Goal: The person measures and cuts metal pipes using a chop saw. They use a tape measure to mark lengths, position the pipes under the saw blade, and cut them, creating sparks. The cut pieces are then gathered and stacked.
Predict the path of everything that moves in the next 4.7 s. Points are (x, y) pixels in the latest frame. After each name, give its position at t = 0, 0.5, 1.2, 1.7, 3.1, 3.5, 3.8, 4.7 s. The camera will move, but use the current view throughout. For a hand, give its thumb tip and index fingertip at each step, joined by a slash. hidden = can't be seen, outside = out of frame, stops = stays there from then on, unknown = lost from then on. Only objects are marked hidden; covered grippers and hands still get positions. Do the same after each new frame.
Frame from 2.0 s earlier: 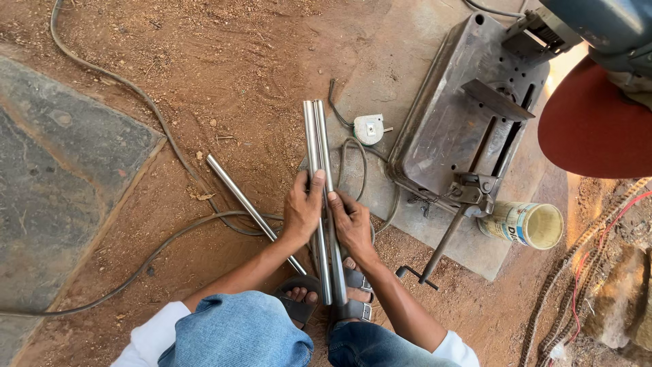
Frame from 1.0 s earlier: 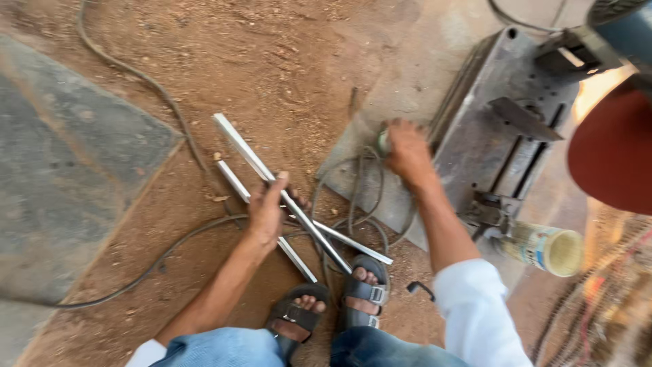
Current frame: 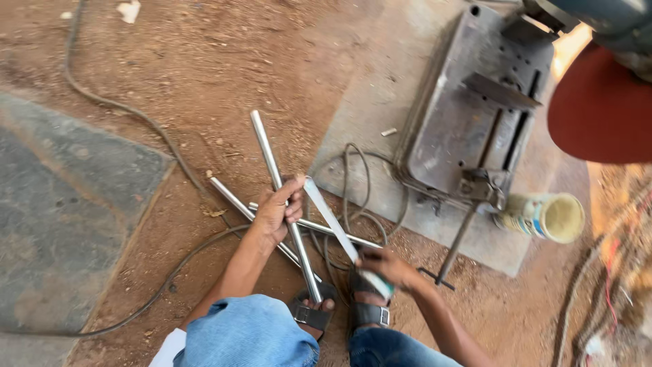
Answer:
shiny steel pipe: (285, 207) (297, 195) (257, 180) (255, 180) (240, 239) stops
shiny steel pipe: (316, 226) (316, 226) (316, 226) (316, 226) (321, 232) (360, 168) (320, 156) (312, 168)
green and white tape measure: (375, 282) (338, 252) (360, 317) (360, 319) (428, 292) (470, 308) (430, 307) (376, 296)
left hand: (301, 179)/(299, 185) (281, 169)/(304, 187) (217, 159)/(247, 168) (214, 159)/(246, 169) (319, 240)/(330, 226) (348, 185)/(348, 170) (311, 143)/(325, 138) (294, 150)/(321, 167)
right hand: (357, 263)/(354, 252) (320, 224)/(329, 218) (334, 286)/(336, 286) (334, 289)/(336, 293) (423, 262)/(416, 266) (462, 280)/(453, 282) (422, 273)/(414, 278) (365, 254)/(357, 261)

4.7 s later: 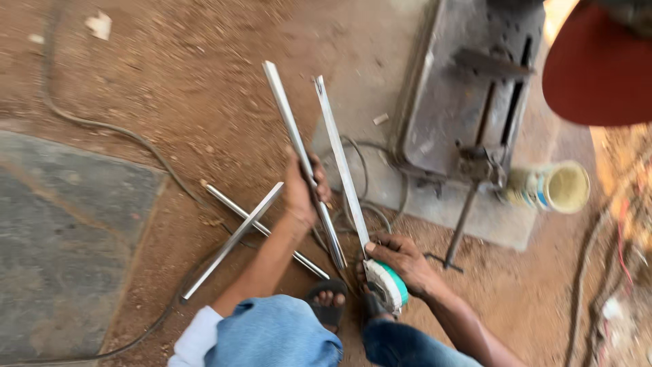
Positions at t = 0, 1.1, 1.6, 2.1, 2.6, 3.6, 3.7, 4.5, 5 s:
shiny steel pipe: (305, 165) (268, 166) (263, 165) (266, 167) (268, 167) (424, 219) (501, 247) (638, 245) (643, 223)
green and white tape measure: (385, 286) (384, 328) (388, 330) (391, 329) (390, 328) (375, 230) (374, 222) stops
chop saw head with red disc and blue handle: (606, 51) (606, 51) (606, 51) (606, 51) (606, 51) (606, 51) (606, 51) outside outside
left hand: (286, 148)/(316, 162) (246, 151)/(266, 156) (240, 151)/(264, 156) (239, 151)/(266, 156) (243, 151)/(267, 155) (411, 226)/(417, 227) (484, 262)/(487, 258) outside outside
right hand: (370, 245)/(362, 253) (356, 293)/(357, 296) (360, 292)/(356, 297) (360, 293)/(360, 303) (361, 294)/(361, 303) (457, 218)/(447, 198) (547, 247)/(530, 224) (609, 194)/(602, 191) (599, 167)/(598, 165)

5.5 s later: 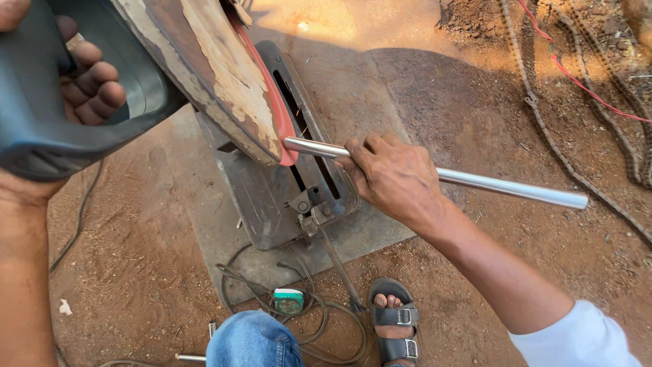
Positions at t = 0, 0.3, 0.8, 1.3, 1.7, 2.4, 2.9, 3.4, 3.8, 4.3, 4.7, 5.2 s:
shiny steel pipe: (433, 172) (429, 177) (421, 190) (427, 177) (433, 164) (439, 149) (434, 161) (422, 177) (419, 182) (429, 164) (443, 138) (420, 203)
chop saw head with red disc and blue handle: (168, 71) (182, 76) (189, 73) (186, 73) (183, 72) (184, 76) (186, 75) (188, 71) (189, 71) (189, 72) (193, 70) (212, 70)
left hand: (29, 54)/(65, 57) (42, 54)/(80, 56) (113, 59)/(127, 90) (75, 68)/(119, 79) (54, 79)/(103, 74) (59, 90)/(97, 72) (64, 89)/(75, 52) (62, 84)/(98, 70) (74, 84)/(93, 55) (52, 84)/(73, 61) (59, 61)/(78, 45) (101, 53)/(152, 49)
right hand: (340, 165)/(352, 151) (339, 167)/(354, 150) (339, 174)/(353, 158) (344, 169)/(356, 157) (340, 162)/(361, 159) (337, 156)/(359, 151) (339, 159)/(361, 157) (339, 164)/(352, 151) (340, 168)/(351, 154) (341, 165)/(358, 158) (356, 156)/(373, 154) (419, 210)/(409, 200)

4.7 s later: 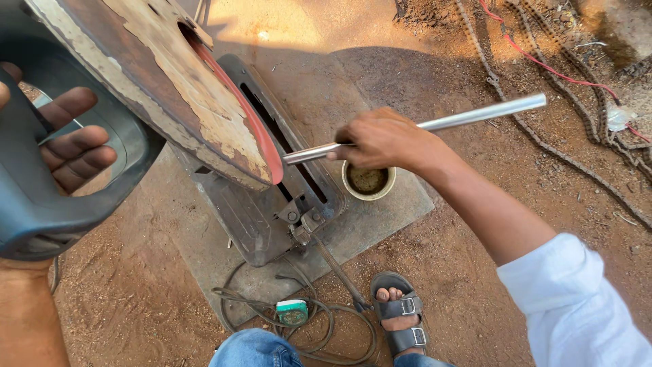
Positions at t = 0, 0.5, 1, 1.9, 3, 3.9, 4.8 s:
shiny steel pipe: (415, 129) (403, 196) (406, 192) (408, 199) (377, 217) (402, 174) (392, 183)
chop saw head with red disc and blue handle: (153, 97) (170, 97) (170, 100) (174, 126) (131, 137) (155, 135) (150, 139)
left hand: (2, 110)/(21, 88) (49, 97)/(105, 82) (13, 94)/(113, 88) (69, 122)/(93, 108) (8, 202)/(40, 180) (13, 166)/(84, 165) (56, 205)/(69, 190)
right hand: (334, 159)/(351, 155) (404, 204)/(392, 195) (398, 203)/(392, 194) (358, 181)/(360, 165) (313, 197)/(318, 179) (321, 176)/(324, 163) (314, 178)/(322, 168)

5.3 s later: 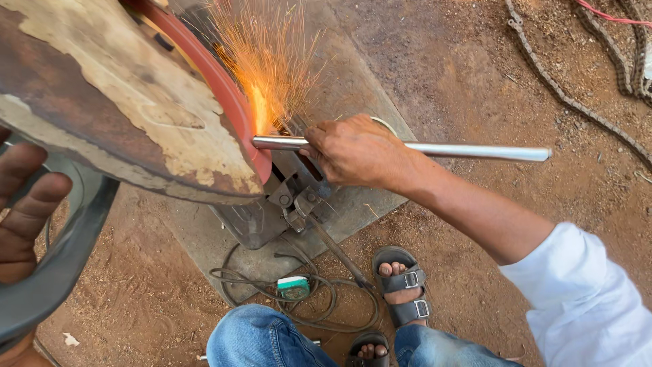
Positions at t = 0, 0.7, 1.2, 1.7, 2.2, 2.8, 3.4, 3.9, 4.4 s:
shiny steel pipe: (401, 149) (417, 102) (420, 130) (430, 199) (429, 182) (428, 147) (419, 135) (417, 131) (420, 117)
chop saw head with red disc and blue handle: (112, 122) (117, 146) (117, 112) (144, 97) (132, 104) (119, 115) (141, 108) (127, 131) (138, 128)
left hand: (89, 228)/(14, 163) (57, 224)/(35, 192) (26, 162)/(32, 118) outside/(85, 70) outside/(42, 66) outside/(3, 84) outside/(27, 119) outside/(14, 134) outside/(28, 128)
right hand: (309, 154)/(320, 144) (302, 138)/(321, 130) (361, 147)/(350, 121) (433, 207)/(414, 193) (387, 190)/(386, 164) (331, 159)/(329, 139) (322, 160)/(319, 144) (322, 160)/(317, 141) (323, 154)/(319, 138)

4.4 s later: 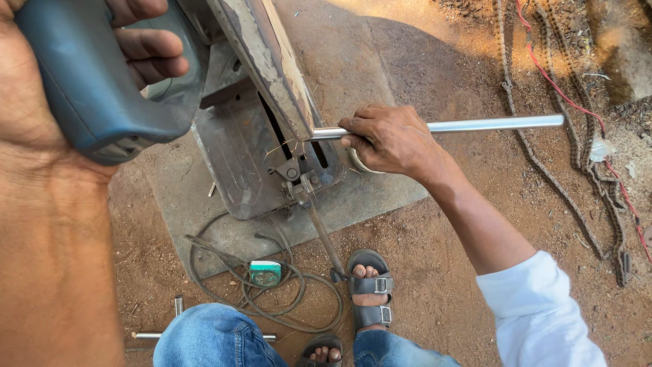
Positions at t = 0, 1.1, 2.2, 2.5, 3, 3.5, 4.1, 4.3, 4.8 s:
shiny steel pipe: (436, 127) (429, 127) (425, 123) (424, 122) (426, 117) (414, 188) (405, 193) (395, 190) (398, 227)
chop saw head with red disc and blue handle: (209, 56) (206, 57) (194, 56) (194, 53) (194, 52) (206, 32) (209, 26) (206, 23) (216, 35)
left hand: (22, 1)/(114, 18) (43, 54)/(108, 31) (139, 86)/(108, 27) (151, 95)/(114, 23) (137, 75)/(116, 21) outside/(145, 21) outside outside outside
right hand: (345, 140)/(343, 126) (339, 139)/(341, 124) (337, 137)/(337, 123) (335, 136)/(336, 122) (335, 133)/(337, 118) (393, 194)/(385, 175) (390, 202)/(393, 184) (387, 195)/(385, 179) (386, 188)/(387, 178)

